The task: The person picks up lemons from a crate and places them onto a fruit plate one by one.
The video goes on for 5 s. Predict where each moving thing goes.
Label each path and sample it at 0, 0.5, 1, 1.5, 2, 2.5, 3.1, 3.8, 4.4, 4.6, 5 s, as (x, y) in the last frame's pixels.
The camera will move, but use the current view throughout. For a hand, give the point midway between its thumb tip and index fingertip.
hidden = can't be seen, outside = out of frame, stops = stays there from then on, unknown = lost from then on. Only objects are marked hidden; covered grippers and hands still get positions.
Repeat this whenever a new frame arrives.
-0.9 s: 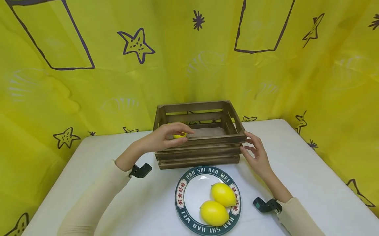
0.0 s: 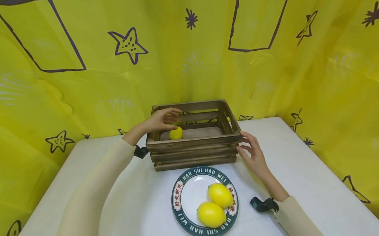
left hand: (181, 120) (183, 126) (181, 125) (182, 128) (181, 133) (179, 135) (177, 137) (177, 138) (180, 136) (183, 136) (185, 132)

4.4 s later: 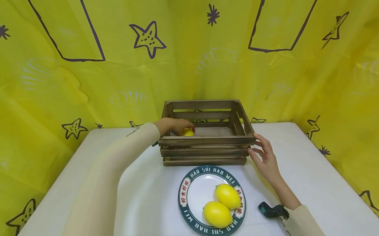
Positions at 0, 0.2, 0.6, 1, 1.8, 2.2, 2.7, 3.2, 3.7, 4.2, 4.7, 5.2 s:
yellow lemon: (188, 132) (189, 132) (192, 128) (195, 127) (199, 118) (196, 113) (197, 115) (198, 119) (199, 130) (203, 155) (202, 184) (203, 190)
left hand: (191, 134) (194, 133) (197, 130) (199, 129) (203, 120) (200, 115) (200, 116) (200, 120) (200, 132) (204, 158) (206, 185) (208, 192)

